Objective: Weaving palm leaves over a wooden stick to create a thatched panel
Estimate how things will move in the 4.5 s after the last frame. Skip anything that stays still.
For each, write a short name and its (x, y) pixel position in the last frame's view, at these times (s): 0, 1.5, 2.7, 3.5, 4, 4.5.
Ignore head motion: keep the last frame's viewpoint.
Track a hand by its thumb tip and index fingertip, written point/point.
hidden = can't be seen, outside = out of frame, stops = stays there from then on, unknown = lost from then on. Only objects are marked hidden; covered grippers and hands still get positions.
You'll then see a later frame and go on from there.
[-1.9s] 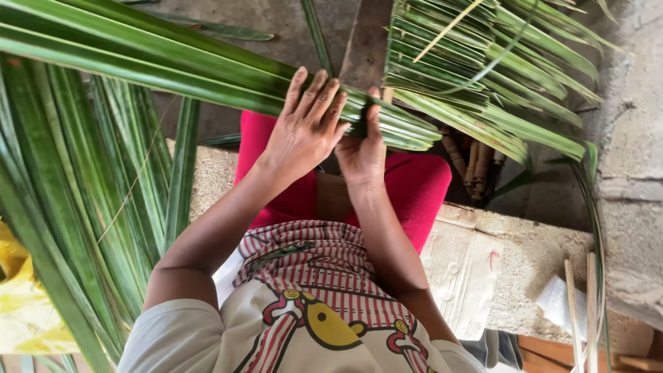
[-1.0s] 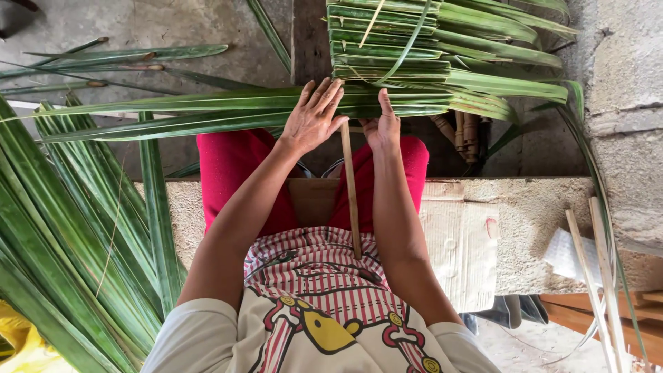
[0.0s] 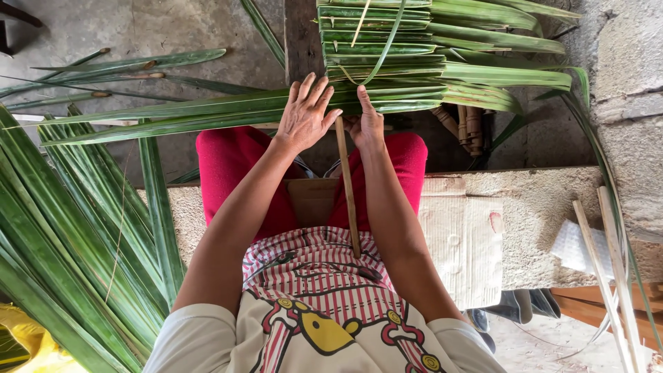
bunch of green palm leaves: (269, 108) (373, 104) (381, 105) (374, 106) (381, 107) (382, 113)
left hand: (343, 109)/(332, 88) (347, 92)/(333, 104) (335, 92)/(329, 96) (334, 88)/(331, 89) (336, 83)/(333, 85) (338, 83)/(329, 86)
right hand: (361, 87)/(354, 101) (350, 89)/(350, 105) (401, 83)/(381, 102) (391, 91)/(382, 110) (391, 96)/(390, 117) (391, 101)/(389, 123)

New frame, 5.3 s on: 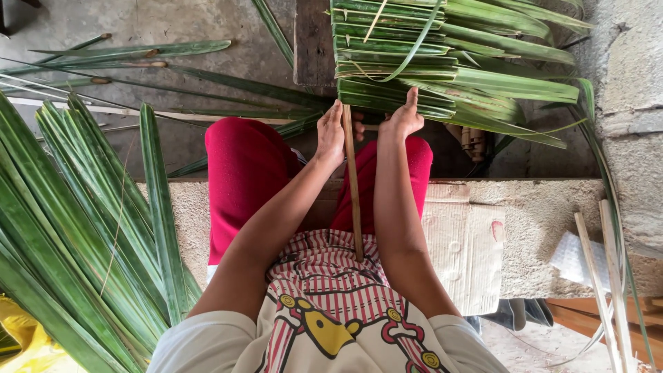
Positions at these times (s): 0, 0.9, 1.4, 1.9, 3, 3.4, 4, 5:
thatched palm panel on a wooden stick: (420, 52) (420, 52) (420, 52) (420, 52) (440, 37) (438, 43) (436, 51) (435, 50)
thin stitching strip: (431, 21) (431, 21) (431, 21) (431, 21) (437, 4) (387, 13) (376, 32) (382, 29)
left hand: (340, 100)/(353, 110) (354, 70)/(325, 76) (356, 74)/(328, 76) (360, 72)/(356, 74) (371, 34)/(370, 35) (343, 27)/(338, 24) (358, 56)/(355, 57) (358, 59)/(353, 65)
right hand: (415, 86)/(411, 107) (413, 74)/(412, 96) (399, 76)/(380, 92) (370, 75)/(377, 95) (370, 76)/(378, 104) (371, 75)/(378, 99) (372, 73)/(377, 96) (367, 79)/(370, 81)

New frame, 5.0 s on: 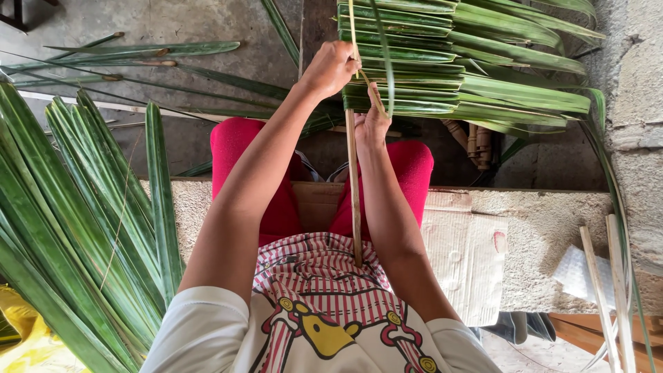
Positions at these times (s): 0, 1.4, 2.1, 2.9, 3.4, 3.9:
bunch of green palm leaves: (408, 100) (410, 102) (417, 98) (424, 94) (421, 95) (420, 100)
thatched palm panel on a wooden stick: (432, 59) (431, 58) (440, 59) (444, 52) (443, 54) (441, 59)
thin stitching strip: (381, 36) (409, 93) (456, 72) (447, 16) (438, 12) (436, 25)
left hand: (360, 65)/(355, 70) (363, 73)/(357, 78) (340, 77)/(349, 65) (356, 118)/(356, 101) (352, 94)/(351, 93) (353, 100)/(357, 103)
right hand: (369, 84)/(372, 86) (371, 82)/(374, 91) (380, 74)/(380, 82) (384, 70)/(388, 83) (387, 67)/(388, 90) (384, 76)/(385, 97)

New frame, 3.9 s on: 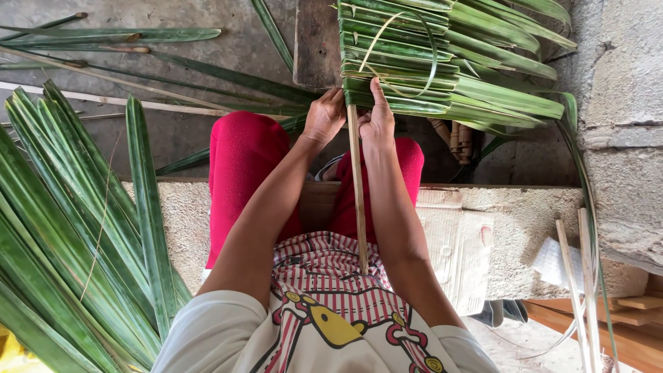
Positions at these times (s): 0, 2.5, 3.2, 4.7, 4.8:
thin stitching strip: (425, 26) (392, 27) (383, 33) (427, 44) (427, 38)
left hand: (341, 98)/(345, 102) outside/(372, 4) (366, 51)/(361, 50) (390, 116)/(394, 112) (385, 109)/(390, 103)
right hand: (373, 76)/(373, 96) (372, 80)/(378, 103) (369, 87)/(376, 110) (371, 83)/(349, 97) (371, 82)/(347, 96)

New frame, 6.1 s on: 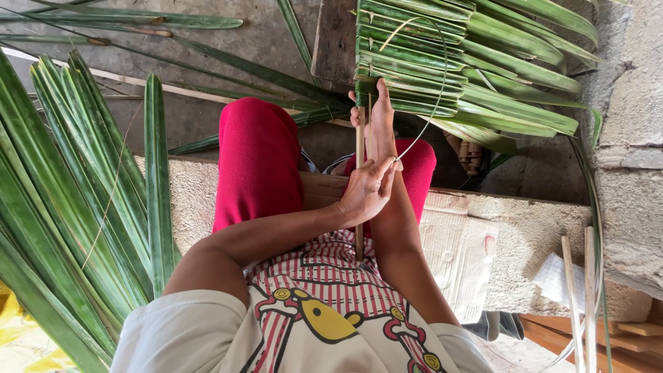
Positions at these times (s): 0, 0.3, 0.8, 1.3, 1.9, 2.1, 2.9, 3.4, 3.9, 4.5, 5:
thatched palm panel on a wooden stick: (445, 62) (450, 59) (451, 65) (424, 49) (426, 30) (425, 32) (417, 20) (407, 27) (411, 39) (442, 37) (389, 21)
thin stitching strip: (444, 62) (442, 61) outside stops
left hand: (397, 166)/(399, 168) (400, 169)/(402, 166) (366, 174)/(367, 184) (358, 143)/(360, 154) (356, 111)/(357, 119) (354, 103)/(357, 110) (356, 92)/(355, 103) (339, 127)/(339, 136) (330, 121)/(331, 121) (332, 122)/(334, 127) (256, 107)/(256, 104)
right hand: (382, 77)/(368, 84) (387, 74)/(364, 88) (380, 102)/(354, 110) (357, 70)/(342, 77) (381, 92)/(366, 98) (366, 120)/(366, 137) (344, 128)/(339, 126) (331, 169)/(334, 167) (349, 143)/(343, 137) (353, 129)/(347, 123) (365, 112)/(362, 102)

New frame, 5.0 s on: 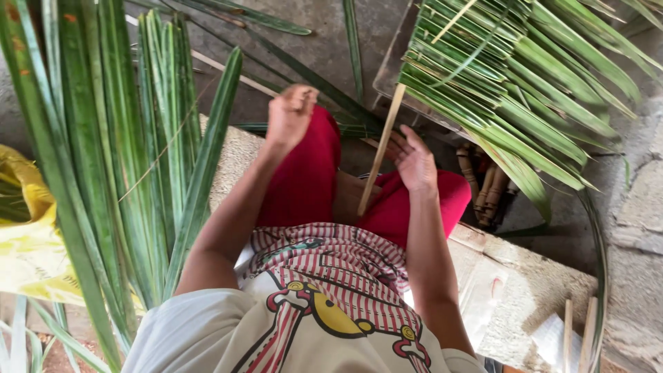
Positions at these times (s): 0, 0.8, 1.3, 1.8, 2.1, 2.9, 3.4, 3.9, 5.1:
single dark green palm leaf: (207, 161) (207, 161) (207, 161) (197, 137) (201, 134) (197, 155) (314, 73) (345, 89) (339, 91)
left hand: (310, 104)/(310, 102) (188, 124)/(180, 124) (169, 100)/(168, 102) (214, 131)/(202, 119) (223, 124)/(209, 113) (282, 115)/(285, 103) (372, 111)/(373, 81) (206, 126)/(210, 107) outside
right hand: (406, 135)/(404, 126) (417, 141)/(417, 134) (256, 139)/(242, 126) (259, 134)/(248, 131) (260, 137)/(248, 132) (333, 122)/(314, 113) (418, 120)/(412, 97) (411, 115)/(412, 107) (406, 117)/(405, 105)

